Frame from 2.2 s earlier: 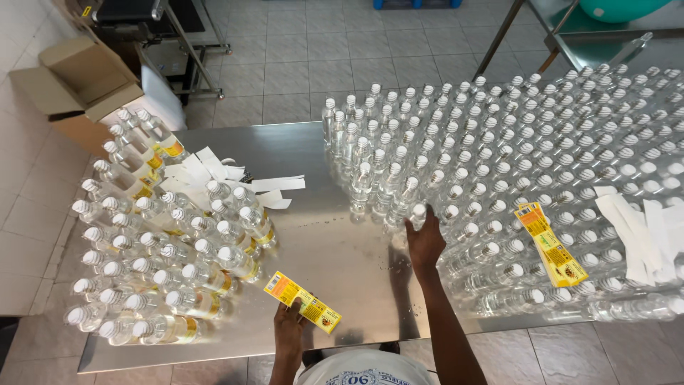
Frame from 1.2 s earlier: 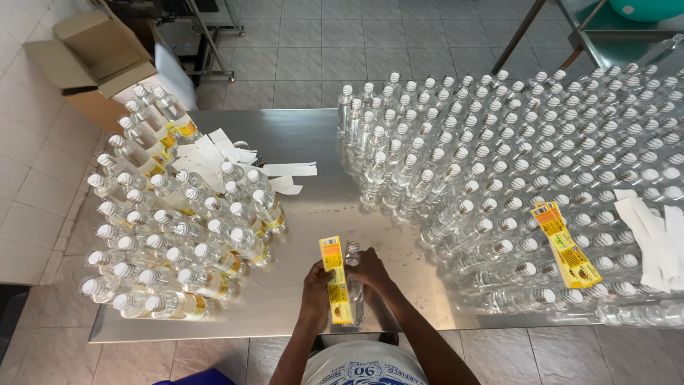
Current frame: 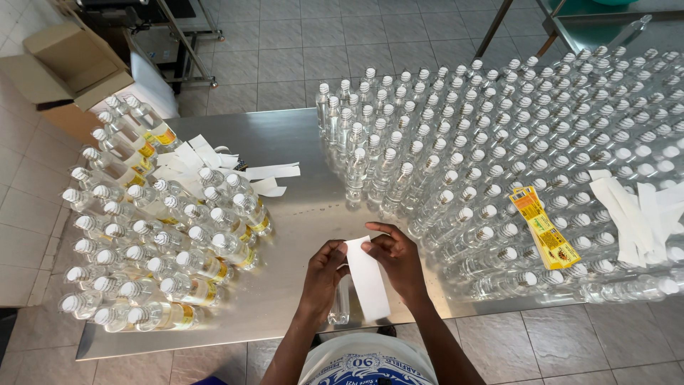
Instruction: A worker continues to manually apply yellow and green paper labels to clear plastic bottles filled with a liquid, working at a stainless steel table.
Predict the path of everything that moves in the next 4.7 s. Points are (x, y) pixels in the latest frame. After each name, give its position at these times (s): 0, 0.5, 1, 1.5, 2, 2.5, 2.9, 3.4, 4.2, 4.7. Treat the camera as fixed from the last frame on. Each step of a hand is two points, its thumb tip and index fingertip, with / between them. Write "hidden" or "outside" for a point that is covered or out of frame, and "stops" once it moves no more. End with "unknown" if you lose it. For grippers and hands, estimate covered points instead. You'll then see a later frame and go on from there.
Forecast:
yellow and green label: (367, 278) (373, 274) (362, 253) (368, 259) (369, 255) (373, 248) (356, 253) (362, 264) (365, 276) (440, 245)
white backing paper strip: hidden hidden hidden hidden hidden hidden hidden hidden (346, 265) (286, 221)
left hand: (343, 247)/(351, 249) (353, 247)/(360, 244) (354, 249)/(357, 248) (358, 253)/(362, 252) (362, 258)/(364, 256) (351, 259)/(355, 251) (330, 244)/(334, 241) (332, 248)/(333, 235) (338, 248)/(357, 243) (255, 209)/(265, 201)
right hand: (364, 246)/(366, 225) (373, 244)/(371, 238) (360, 257)/(359, 241) (363, 264)/(362, 249) (378, 252)/(375, 250) (387, 251)/(383, 249) (376, 281)/(371, 285) (376, 248)/(373, 248) (374, 262)/(369, 258) (476, 251)/(477, 249)

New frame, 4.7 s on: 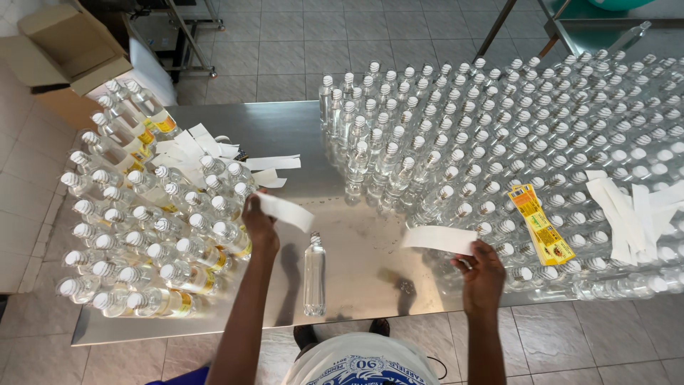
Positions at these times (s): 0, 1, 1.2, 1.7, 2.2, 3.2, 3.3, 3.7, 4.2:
yellow and green label: (439, 240) (382, 245) (374, 246) (336, 278) (323, 288) (319, 293) stops
white backing paper strip: (285, 212) (256, 149) stops
left hand: (255, 198)/(265, 191) (374, 258)/(356, 239) (348, 258)/(345, 249) (310, 278)/(307, 259) (293, 285)/(292, 275) (297, 289)/(284, 279) stops
right hand: (474, 246)/(475, 244) (400, 249)/(402, 244) (402, 252)/(405, 244) (368, 286)/(366, 260) (366, 288)/(343, 286) (334, 290)/(339, 293) (334, 291)/(340, 294) stops

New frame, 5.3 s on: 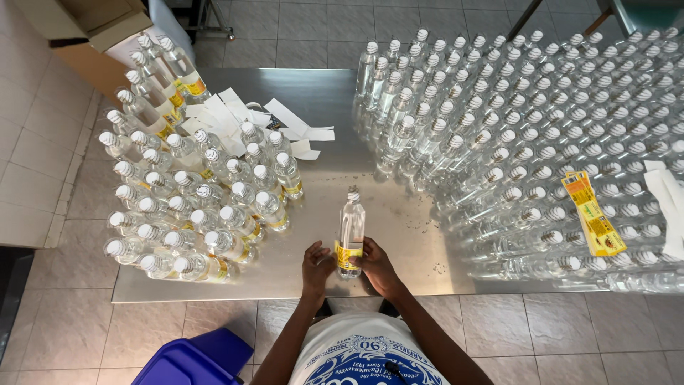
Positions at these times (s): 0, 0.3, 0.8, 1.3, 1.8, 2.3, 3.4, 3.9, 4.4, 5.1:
clear plastic bottle with white cap: (351, 235) (347, 239) (327, 262) (313, 264) (265, 254) hidden (277, 229) stops
yellow and green label: (348, 256) (347, 256) (335, 279) (314, 281) (273, 263) hidden (292, 235) stops
yellow and green label: hidden hidden hidden hidden hidden hidden (460, 222) (438, 222) (440, 225) (447, 236)
left hand: (335, 255)/(319, 243) (348, 277)/(332, 242) (347, 280)/(325, 253) (332, 273)/(312, 247) (292, 254)/(254, 251) (284, 240)/(268, 251) (456, 223)/(441, 201) (422, 211)/(419, 207) (429, 221)/(431, 219) (441, 230)/(444, 227)
right hand: (345, 260)/(351, 237) (341, 264)/(349, 233) (335, 275)/(337, 222) (307, 268)/(300, 231) (329, 268)/(326, 241) (511, 236)/(508, 226) (469, 224)/(453, 217) (466, 224)/(466, 211) (437, 229)/(434, 213) (455, 227)/(448, 221)

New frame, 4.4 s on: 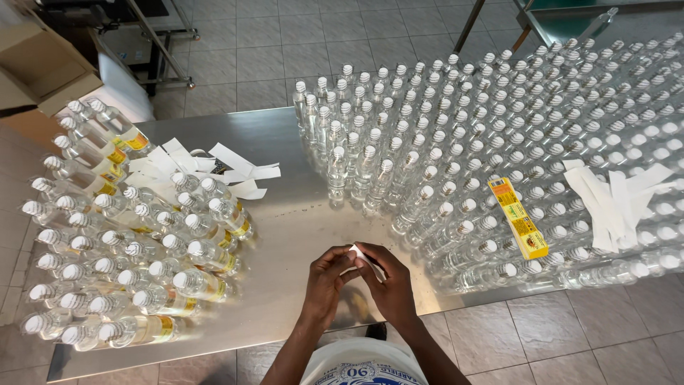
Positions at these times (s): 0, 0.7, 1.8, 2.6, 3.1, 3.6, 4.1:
yellow and green label: (363, 258) (375, 267) (354, 264) (357, 267) (360, 267) (402, 263) (366, 259)
white backing paper strip: hidden hidden hidden hidden (339, 261) (268, 274) (308, 300)
left hand: (353, 255)/(356, 252) (369, 261)/(371, 257) (338, 244)/(341, 238) (369, 274)/(366, 243) (324, 247)/(341, 242) (225, 258)/(230, 261) (349, 266)/(350, 255)
right hand: (359, 262)/(356, 246) (380, 256)/(375, 251) (406, 257)/(397, 244) (362, 263)/(361, 262) (374, 265)/(370, 265) (438, 264)/(434, 260) (395, 257)/(386, 252)

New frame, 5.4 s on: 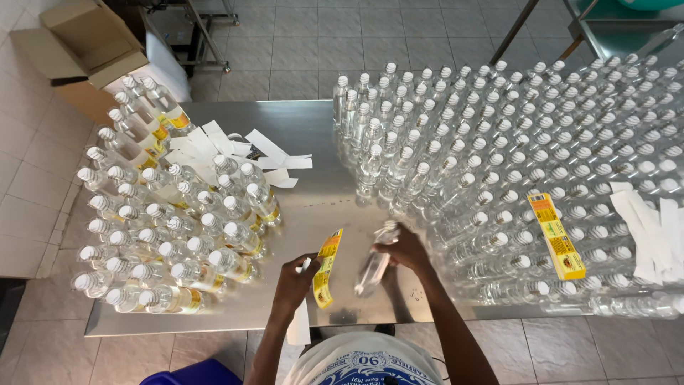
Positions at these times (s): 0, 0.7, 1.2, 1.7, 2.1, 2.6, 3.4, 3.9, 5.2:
clear plastic bottle with white cap: (376, 260) (343, 267) (325, 258) (325, 258) (325, 258) (325, 258) (320, 255) (320, 251) (294, 269)
yellow and green label: (326, 267) (332, 271) (343, 251) (330, 272) (332, 272) (330, 272) (321, 268) (320, 264) hidden
white backing paper strip: (298, 319) (295, 306) (262, 306) (304, 338) (305, 335) (304, 340) (311, 335) (313, 331) (258, 314)
left hand: (320, 258)/(325, 256) (331, 259)/(332, 264) (283, 260)/(277, 253) (327, 282)/(320, 282) (316, 278)/(313, 283) (312, 274)/(308, 281) (311, 273)/(311, 278) (313, 271)/(312, 277) (298, 284)/(286, 257)
right hand: (374, 246)/(388, 224) (367, 233)/(361, 238) (359, 254)/(354, 261) (344, 271)/(347, 274) (347, 271)/(352, 274) (345, 271)/(348, 274) (336, 272)/(344, 273) (311, 264)/(321, 261) (297, 284)/(295, 255)

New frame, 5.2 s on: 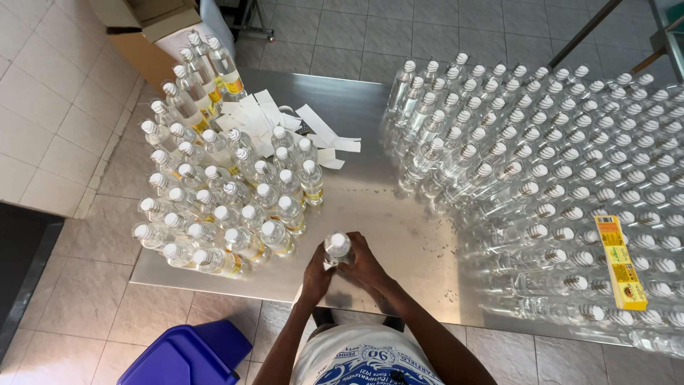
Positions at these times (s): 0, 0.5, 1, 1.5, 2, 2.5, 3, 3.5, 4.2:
clear plastic bottle with white cap: (337, 250) (312, 200) stops
clear plastic bottle with white cap: (479, 188) (479, 188) (479, 188) (479, 188) (479, 188) (479, 188) (474, 185) (405, 260) (417, 278)
yellow and green label: hidden hidden hidden (607, 244) (615, 241) (440, 245) (404, 253) (386, 258) (404, 269)
white backing paper strip: (302, 289) (332, 268) (415, 221) (322, 140) (332, 159) stops
left hand: (337, 266)/(329, 237) (321, 234)/(330, 231) (395, 212)/(386, 209) (343, 159)/(333, 142) (409, 214)/(412, 202) (438, 236)/(438, 239) (394, 242)/(396, 237) (373, 219)/(403, 220) (409, 224)/(428, 238)
right hand: (337, 265)/(338, 237) (334, 225)/(330, 213) (444, 260)/(456, 244) (595, 257)/(626, 251) (593, 252)/(618, 247) (482, 251)/(508, 237) (457, 179)/(486, 172) (382, 247)/(391, 251) (429, 232)/(423, 229)

